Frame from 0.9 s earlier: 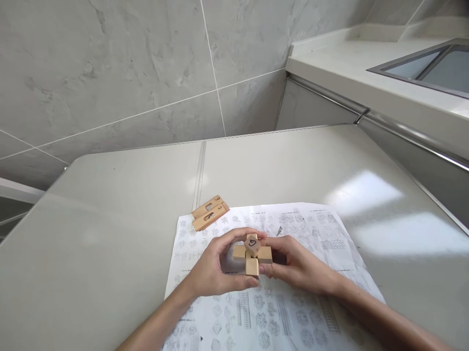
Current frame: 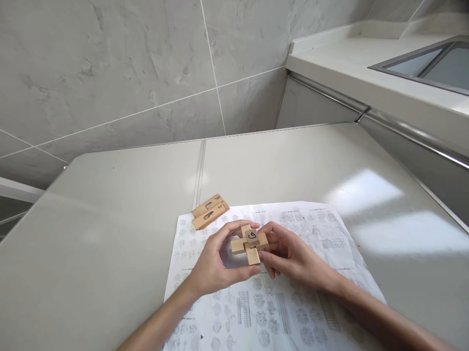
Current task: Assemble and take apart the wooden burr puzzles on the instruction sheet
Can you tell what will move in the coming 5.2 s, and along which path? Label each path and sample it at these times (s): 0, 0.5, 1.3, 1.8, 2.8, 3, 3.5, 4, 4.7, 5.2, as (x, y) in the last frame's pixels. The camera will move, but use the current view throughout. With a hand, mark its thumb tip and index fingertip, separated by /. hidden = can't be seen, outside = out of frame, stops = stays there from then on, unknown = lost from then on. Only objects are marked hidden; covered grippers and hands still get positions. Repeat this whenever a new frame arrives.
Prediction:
light notched wooden bar: (251, 250) (250, 248) (247, 241) (237, 226) stops
light notched wooden bar: (249, 244) (248, 241) (250, 232) (249, 231) (248, 236) (248, 241) (251, 244) (252, 240) (225, 219) (232, 230)
light notched wooden bar with marked end: (252, 237) (252, 237) (253, 229) (253, 228) (253, 235) (254, 247) (257, 251) (257, 240) (260, 228) (260, 235)
left hand: (263, 273)/(255, 228) (263, 270)/(254, 226) (249, 245)/(247, 220) (251, 243)/(247, 216) (237, 237)/(245, 235) (239, 240)/(248, 238) (244, 244)/(251, 242) (246, 245)/(249, 236) (226, 224)/(216, 234) (233, 234)/(223, 245)
right hand: (253, 252)/(258, 248) (256, 248)/(259, 246) (260, 238)/(260, 234) (261, 237)/(260, 236) (258, 245)/(258, 246) (258, 255)/(261, 260) (255, 259)/(260, 266) (252, 257)/(258, 256) (259, 243)/(267, 246) (270, 241)/(278, 249)

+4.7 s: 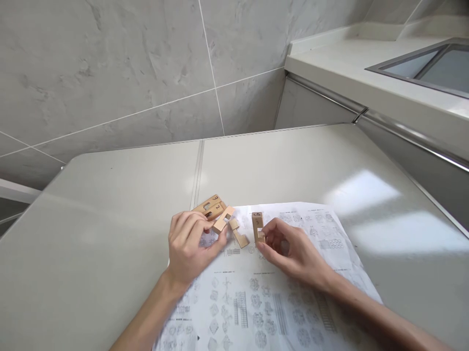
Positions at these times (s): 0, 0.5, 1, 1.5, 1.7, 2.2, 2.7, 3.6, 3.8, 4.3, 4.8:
light notched wooden bar: (240, 234) (240, 234) (240, 234) (234, 249) (230, 244) (221, 232) (217, 234) (217, 234) (217, 234) (210, 240) (209, 239)
light notched wooden bar: (223, 219) (230, 231) (233, 236) (226, 232) (224, 230) (217, 226) (209, 227) stops
light notched wooden bar with marked end: (258, 229) (258, 235) (254, 235) (236, 243) (229, 246) (226, 236) (223, 241) (223, 241) (223, 241) (214, 248) (213, 247)
left hand: (223, 225)/(214, 235) (231, 235)/(221, 246) (235, 250)/(224, 251) (243, 246)/(252, 233) (235, 239)/(245, 231) (226, 231)/(224, 213) (182, 196)/(182, 195) (194, 202)/(198, 200) stops
right hand: (256, 244)/(264, 247) (268, 242)/(275, 250) (259, 243)/(269, 251) (254, 252)/(243, 249) (256, 250)/(246, 249) (258, 249)/(248, 251) (258, 249)/(250, 255) (257, 249)/(250, 255) (257, 249)/(250, 251) (245, 256)/(237, 259) (247, 255)/(237, 258)

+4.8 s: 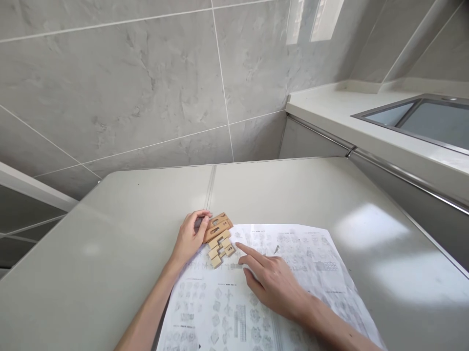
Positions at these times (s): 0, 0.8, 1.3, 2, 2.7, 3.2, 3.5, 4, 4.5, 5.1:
brown slotted wooden slat marked 2: (218, 230) (218, 230) (217, 226) (219, 224) (211, 222) (210, 221) (215, 221) (218, 219) stops
left hand: (207, 217)/(210, 215) (206, 218)/(209, 216) (209, 223)/(210, 218) (213, 223)/(217, 225) (216, 226)/(214, 218) (217, 225)/(214, 219) (217, 225)/(220, 216) (219, 224)/(220, 216) (218, 225)/(221, 220) (219, 226)/(221, 221)
right hand: (251, 267)/(243, 269) (265, 263)/(256, 270) (261, 261)/(253, 267) (264, 264)/(255, 268) stops

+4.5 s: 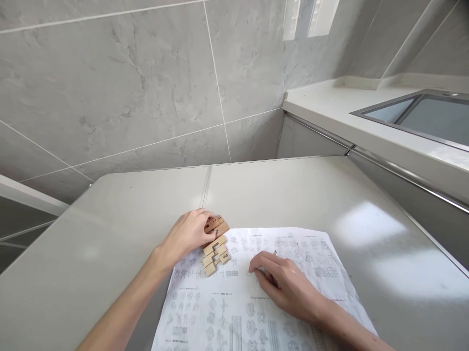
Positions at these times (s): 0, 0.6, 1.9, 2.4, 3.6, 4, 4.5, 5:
brown slotted wooden slat marked 2: (213, 225) (213, 224) (241, 222) (274, 233) (249, 236) (258, 245) (232, 228) (251, 239)
brown slotted wooden slat marked 3: (216, 218) (216, 218) (243, 215) (280, 231) (281, 240) (285, 240) (282, 247) (266, 254)
brown slotted wooden slat marked 1: (219, 231) (219, 230) (249, 230) (287, 248) (294, 245) (295, 238) (293, 242) (285, 253)
left hand: (212, 231)/(217, 225) (214, 232)/(216, 227) (243, 230)/(239, 229) (280, 239)/(279, 234) (253, 225)/(256, 236) (262, 240)/(266, 258) (235, 224)/(240, 238) (249, 237)/(255, 259)
right hand: (262, 272)/(254, 277) (262, 272)/(254, 276) (265, 249)/(252, 241) (284, 226)/(274, 233) (279, 231)/(272, 249) (282, 230)/(288, 254) (278, 236)/(281, 258) (265, 254)/(274, 270)

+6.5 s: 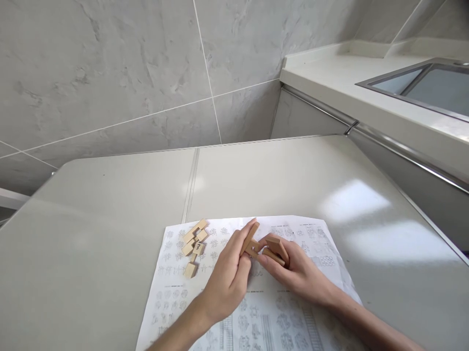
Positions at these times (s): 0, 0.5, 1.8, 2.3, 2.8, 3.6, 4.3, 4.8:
brown slotted wooden slat marked 2: (248, 238) (242, 233) (256, 243) (255, 244) (257, 243) (254, 242) (255, 245) (256, 246)
brown slotted wooden slat marked 3: (262, 253) (258, 249) (250, 243) (249, 238) (247, 240) (245, 240) (247, 244) (248, 245)
brown slotted wooden slat marked 1: (278, 248) (277, 247) (275, 249) (279, 248) (278, 248) (277, 242) (283, 229) (293, 242)
left hand: (247, 249)/(255, 221) (241, 243)/(245, 214) (251, 254)/(264, 225) (238, 234)/(242, 218) (249, 241)/(265, 236) (243, 235)/(263, 236) (243, 234)/(266, 250) (245, 235)/(266, 250)
right hand: (256, 253)/(275, 264) (257, 248)/(285, 260) (256, 253)/(278, 265) (257, 252)/(254, 265) (257, 253)/(263, 266) (279, 232)/(270, 248) (287, 219)/(269, 223) (286, 228)/(281, 233)

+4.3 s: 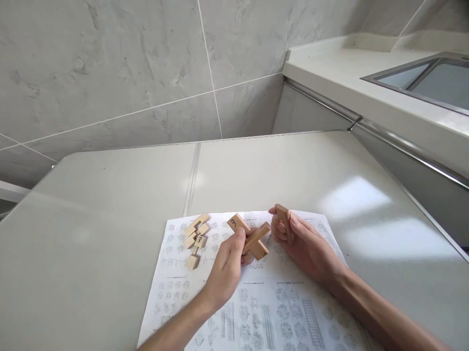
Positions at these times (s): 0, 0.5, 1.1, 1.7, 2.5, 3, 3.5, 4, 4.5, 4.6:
brown slotted wooden slat marked 2: (256, 238) (257, 239) (259, 241) (264, 245) (268, 251) (268, 255) (267, 253) (266, 253) (265, 250) (264, 249)
brown slotted wooden slat marked 3: (248, 237) (249, 238) (251, 240) (254, 244) (254, 241) (259, 249) stops
brown slotted wooden slat marked 1: (284, 222) (294, 235) (281, 236) (279, 245) (265, 257) (257, 264) (259, 263) (255, 264) (252, 260) (252, 258)
left hand: (244, 226)/(267, 243) (246, 227)/(266, 243) (250, 230)/(268, 243) (257, 234)/(269, 256) (252, 234)/(263, 254) (248, 233)/(256, 233) (287, 292)/(252, 222) (281, 273)/(257, 227) (275, 263)/(256, 225) (273, 261)/(256, 224)
right hand: (288, 213)/(270, 217) (287, 221)/(281, 227) (286, 212)/(274, 220) (282, 216)/(277, 231) (269, 230)/(264, 238) (266, 238)/(261, 244) (265, 236)/(261, 242) (267, 236)/(261, 242) (268, 234)/(264, 240) (268, 234)/(265, 240)

